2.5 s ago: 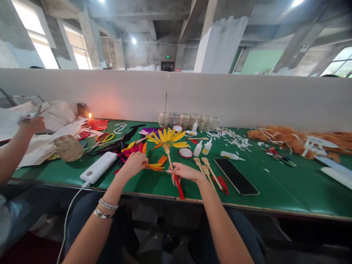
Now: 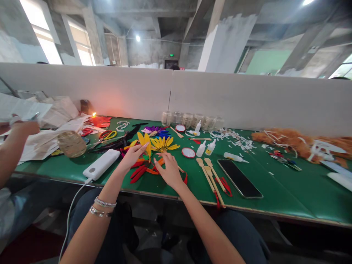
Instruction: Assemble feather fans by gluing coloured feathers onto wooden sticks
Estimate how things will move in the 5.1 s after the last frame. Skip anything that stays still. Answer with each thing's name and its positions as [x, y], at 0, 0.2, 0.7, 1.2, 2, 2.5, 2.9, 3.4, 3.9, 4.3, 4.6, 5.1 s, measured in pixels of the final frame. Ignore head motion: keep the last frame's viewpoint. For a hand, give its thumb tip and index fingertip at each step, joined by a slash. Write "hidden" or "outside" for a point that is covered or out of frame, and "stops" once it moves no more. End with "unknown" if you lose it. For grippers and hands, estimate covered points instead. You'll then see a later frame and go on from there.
bunch of loose yellow feathers: [145, 142] [154, 148] [165, 146] [156, 148] [155, 152] [155, 155] [154, 156] [152, 155] hidden hidden hidden hidden
single yellow feather: hidden hidden [138, 140] [151, 146] [148, 142] [148, 148] [143, 151] [142, 149] [145, 151] [145, 151] [144, 152] [138, 148]
left hand: [149, 145]/[148, 152] [156, 151]/[156, 155] [144, 145]/[142, 142] [156, 151]/[156, 154] [152, 147]/[154, 149] [158, 153]/[151, 159] [155, 149]/[148, 159] [153, 147]/[146, 157] [157, 150]/[150, 160] [156, 149]/[151, 161] [155, 149]/[153, 160] [148, 145]/[147, 157]
right hand: [156, 161]/[156, 157] [155, 159]/[155, 161] [162, 154]/[157, 156] [156, 159]/[155, 165] [156, 159]/[155, 163] [158, 163]/[158, 167] [161, 162]/[158, 157] [166, 164]/[157, 157] [166, 158]/[162, 160] [166, 158]/[164, 162] [169, 154]/[165, 159] [187, 145]/[185, 159]

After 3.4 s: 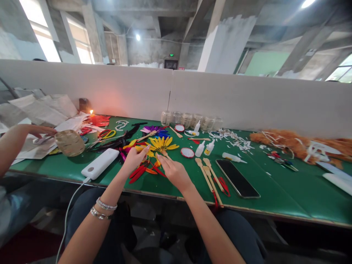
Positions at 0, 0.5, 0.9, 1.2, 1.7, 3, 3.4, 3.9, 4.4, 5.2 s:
left hand: [152, 147]/[145, 157] [156, 150]/[149, 160] [155, 149]/[150, 161] [154, 148]/[152, 160] [147, 144]/[146, 157] stops
right hand: [165, 163]/[156, 156] [165, 158]/[161, 160] [165, 158]/[162, 162] [168, 153]/[164, 159] [186, 145]/[184, 159] [166, 161]/[165, 171] [164, 174]/[158, 180] [166, 168]/[178, 188] [162, 174]/[159, 180] [160, 176]/[165, 184]

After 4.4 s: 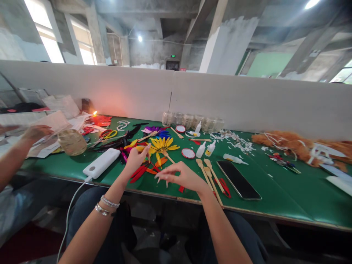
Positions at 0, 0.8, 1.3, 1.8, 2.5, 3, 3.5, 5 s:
yellow feather fan with wooden handle: [164, 151] [164, 151] [164, 151] [164, 151] [164, 147] [167, 134] [161, 138] [151, 142]
single yellow feather: [140, 148] [140, 149] [141, 149] [141, 148] [134, 144] [135, 143] [134, 144] [129, 145]
left hand: [151, 146]/[148, 158] [151, 146]/[148, 158] [151, 146]/[149, 158] [151, 146]/[148, 159] [143, 141]/[142, 153] [143, 140]/[143, 150] [144, 140]/[144, 147] [149, 143]/[147, 154]
right hand: [163, 174]/[160, 180] [161, 176]/[166, 184] [141, 206]/[148, 207] [175, 163]/[178, 161] [172, 163]/[175, 168] [174, 157]/[177, 163] [170, 164]/[173, 170] [164, 167]/[167, 173]

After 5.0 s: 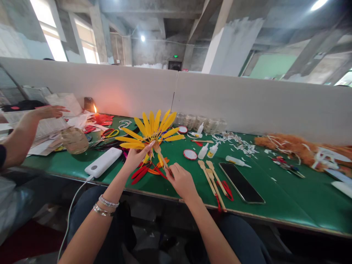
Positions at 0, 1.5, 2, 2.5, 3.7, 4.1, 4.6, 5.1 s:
left hand: [152, 144]/[150, 154] [151, 144]/[147, 155] [151, 144]/[149, 152] [141, 138]/[141, 139] [151, 145]/[150, 155] [152, 145]/[152, 147] [154, 147]/[152, 148] [154, 145]/[155, 144]

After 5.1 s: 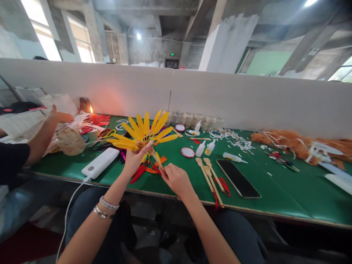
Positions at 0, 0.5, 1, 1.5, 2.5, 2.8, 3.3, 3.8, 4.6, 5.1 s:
yellow feather fan with wooden handle: [149, 145] [146, 145] [152, 142] [153, 141] [154, 141] [155, 140] [155, 140] [154, 142] [154, 141] [177, 128]
left hand: [150, 144]/[151, 143] [145, 142]/[147, 142] [140, 139]/[142, 140] [141, 139]/[140, 147] [140, 139]/[142, 142] [142, 140]/[144, 146] [141, 140]/[141, 148] [136, 137]/[136, 138] [131, 137]/[128, 136] [140, 141]/[141, 149]
right hand: [162, 169]/[166, 173] [161, 169]/[165, 173] [164, 167]/[168, 173] [165, 167]/[168, 173] [165, 168]/[168, 173] [166, 167]/[168, 173] [167, 166]/[169, 173] [165, 168]/[169, 173] [165, 168]/[168, 173] [178, 157]/[175, 167]

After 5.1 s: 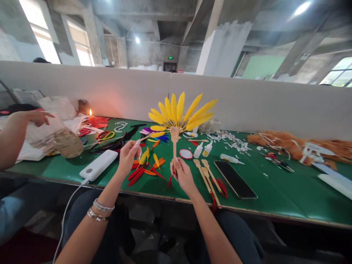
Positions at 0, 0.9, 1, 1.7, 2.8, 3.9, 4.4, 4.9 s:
yellow feather fan with wooden handle: [175, 131] [167, 144] [173, 151] [176, 155] [179, 160] [178, 158] [173, 152] [173, 152]
left hand: [139, 143]/[139, 151] [165, 164]/[168, 165] [169, 171]/[170, 175] [171, 176]/[170, 180] [174, 182]/[172, 184] [173, 179]/[170, 183] [169, 173]/[168, 177] [170, 174]/[169, 178]
right hand: [175, 158]/[172, 169] [180, 159]/[177, 160] [185, 158]/[184, 157] [184, 158]/[181, 166] [186, 158]/[181, 158] [186, 159]/[181, 155] [186, 159]/[179, 158] [186, 159]/[182, 163]

